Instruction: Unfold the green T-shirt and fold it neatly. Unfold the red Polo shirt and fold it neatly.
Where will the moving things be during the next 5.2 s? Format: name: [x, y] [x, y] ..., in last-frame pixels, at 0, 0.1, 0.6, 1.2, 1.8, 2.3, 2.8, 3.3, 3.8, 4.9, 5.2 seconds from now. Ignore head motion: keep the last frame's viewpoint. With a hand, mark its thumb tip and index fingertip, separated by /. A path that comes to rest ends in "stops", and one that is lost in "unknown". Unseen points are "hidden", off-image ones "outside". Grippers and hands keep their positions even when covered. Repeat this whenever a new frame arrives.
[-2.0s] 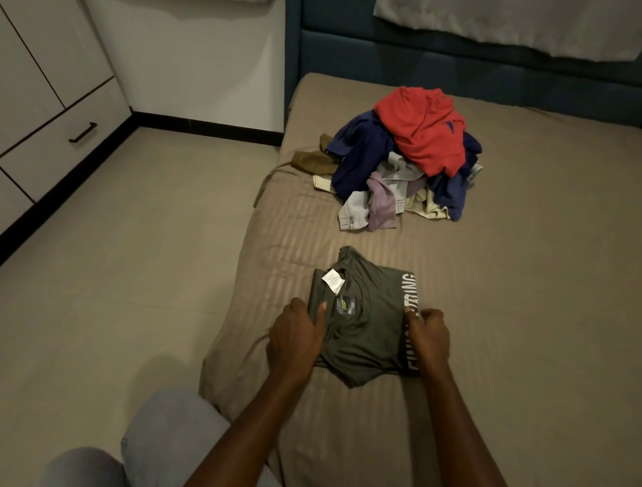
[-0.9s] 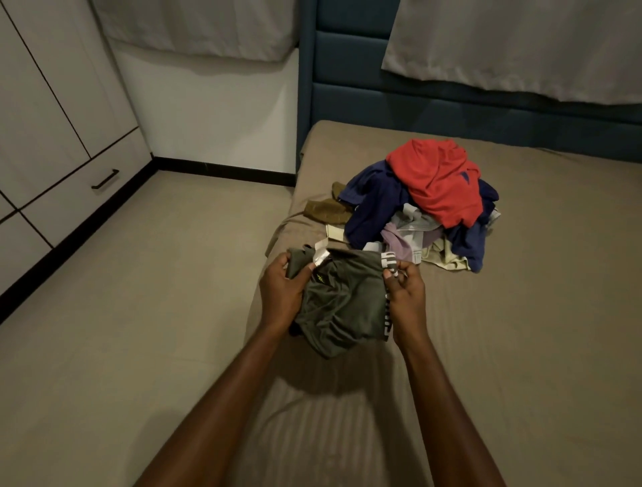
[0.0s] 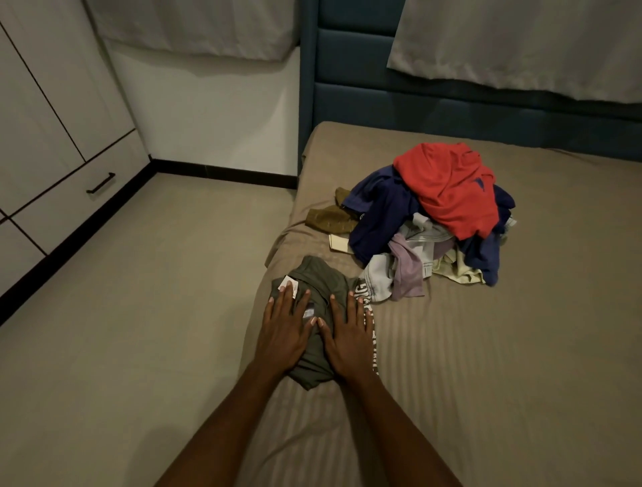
red polo shirt: [449, 187] [449, 187] [449, 187] [459, 229] [476, 398] outside outside outside outside outside outside
left hand: [313, 317]/[306, 291] [317, 314]/[307, 289] [397, 271]/[394, 239] [441, 267]/[434, 262] [479, 440]/[466, 394] outside outside outside outside outside outside
right hand: [324, 319]/[335, 296] [327, 314]/[338, 293] [446, 227]/[462, 199] [441, 281]/[446, 298] outside outside outside outside outside outside outside

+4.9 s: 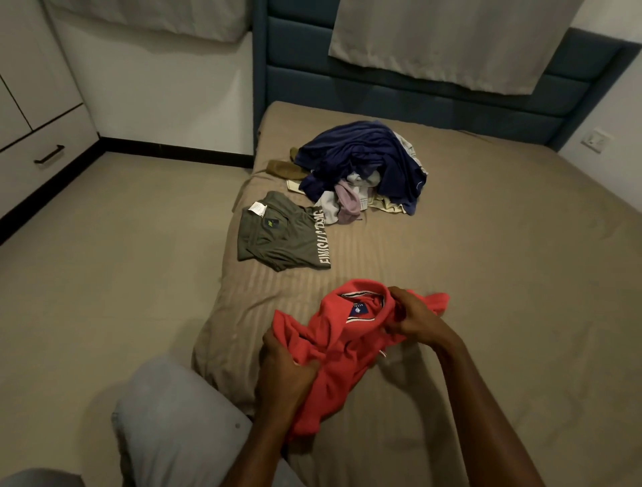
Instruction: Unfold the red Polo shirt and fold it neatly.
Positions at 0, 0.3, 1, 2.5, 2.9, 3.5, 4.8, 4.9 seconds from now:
red polo shirt: [339, 346] [347, 330] [410, 295] [640, 217] outside [448, 338] [477, 407] [480, 411]
left hand: [317, 357]/[275, 332] [289, 340]/[279, 318] [373, 278]/[371, 266] outside outside [392, 277]/[391, 260] outside/[399, 484] outside
right hand: [390, 323]/[380, 300] [420, 253]/[418, 254] [478, 227]/[480, 256] unknown

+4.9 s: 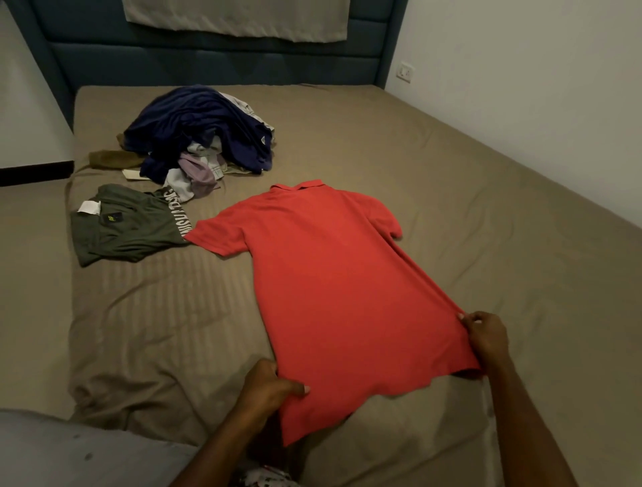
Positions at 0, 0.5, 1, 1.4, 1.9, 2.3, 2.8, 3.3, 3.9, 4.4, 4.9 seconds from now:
red polo shirt: [346, 299] [341, 301] [332, 281] [332, 273] [329, 268] [325, 263] [320, 272] [322, 274] [326, 283] [328, 279] [354, 263]
left hand: [310, 399]/[298, 386] [291, 344]/[249, 365] [295, 268]/[278, 250] [283, 263]/[266, 246] [263, 248]/[245, 235] [262, 250]/[248, 238] [230, 244]/[205, 240] [223, 231]/[219, 237] [204, 241]/[206, 233] [210, 231]/[212, 232] [269, 171]/[273, 170]
right hand: [459, 316]/[463, 329] [441, 295]/[443, 295] [390, 217]/[392, 216] [412, 215]/[420, 209] [384, 209]/[392, 208] [407, 203]/[413, 196] [362, 219]/[380, 212] [342, 234]/[362, 226] [272, 352]/[297, 314] [283, 445]/[290, 392] [364, 357]/[353, 346]

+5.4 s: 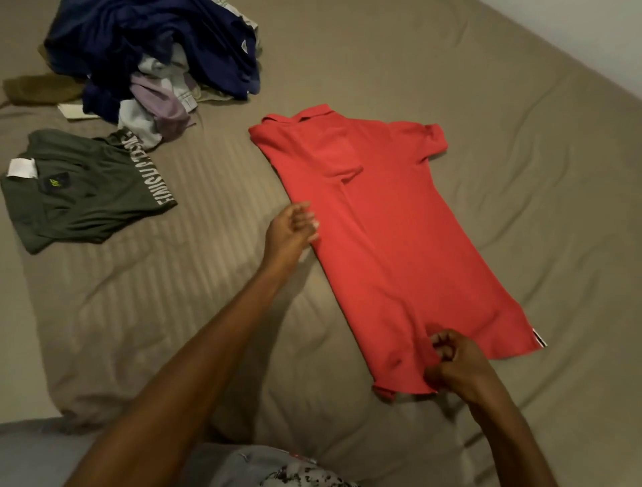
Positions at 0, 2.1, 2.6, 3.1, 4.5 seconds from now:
red polo shirt: [386, 246] [396, 260] [408, 263] [383, 271] [378, 263]
left hand: [316, 227]/[309, 211] [455, 290]/[446, 309] [464, 292]/[445, 320] [437, 356]/[439, 376] [382, 357]/[396, 335]
right hand: [433, 382]/[430, 352] [461, 191]/[458, 188] unknown

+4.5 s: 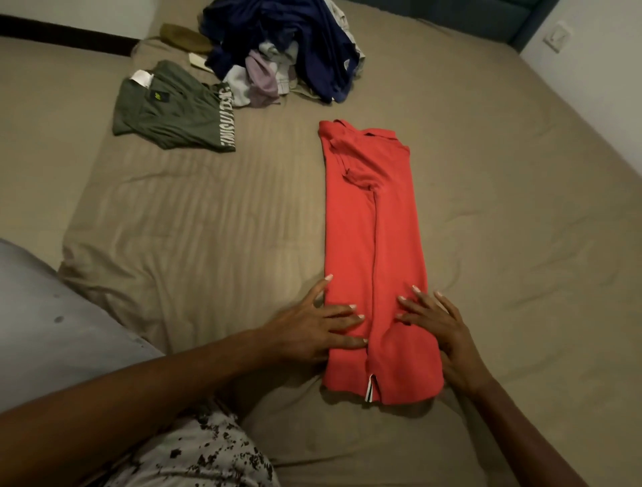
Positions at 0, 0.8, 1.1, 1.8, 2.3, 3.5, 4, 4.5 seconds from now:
red polo shirt: [376, 261] [365, 227] [345, 273] [342, 271] [350, 254] [339, 265] [346, 273] [356, 229]
left hand: [341, 348]/[363, 336] [330, 275]/[321, 288] [288, 327]/[275, 336] [320, 214]/[309, 203] [338, 176]/[330, 183] [274, 259]/[305, 218] [285, 308]/[310, 275] [309, 216]/[317, 228]
right hand: [416, 328]/[401, 310] [403, 288]/[394, 291] [374, 350]/[363, 351] [370, 199]/[372, 193] [380, 183]/[377, 183] [323, 235]/[327, 213] [399, 318]/[394, 281] [410, 254]/[397, 261]

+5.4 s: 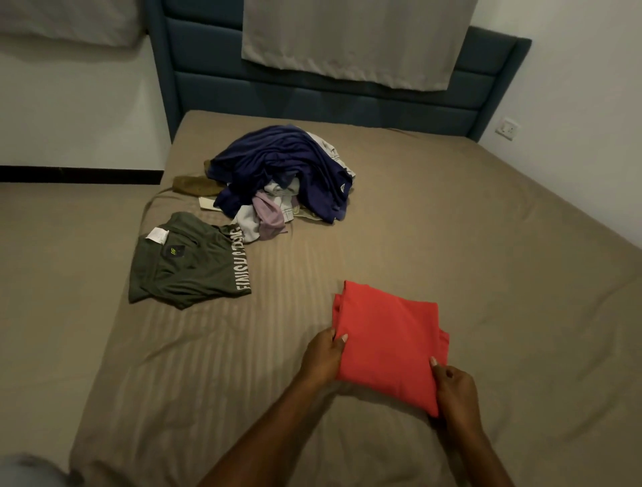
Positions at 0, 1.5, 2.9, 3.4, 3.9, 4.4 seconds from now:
red polo shirt: [389, 344] [355, 379] [333, 394] [339, 393] [334, 394] [341, 390]
left hand: [350, 334]/[348, 342] [280, 355]/[289, 367] [287, 384]/[286, 378] [277, 371]/[279, 344] [278, 373]/[274, 343] [305, 370]/[286, 367]
right hand: [432, 362]/[439, 393] [365, 351]/[355, 334] [364, 378]/[346, 357] [295, 376]/[300, 351] [323, 343]/[331, 332] [382, 376]/[402, 380]

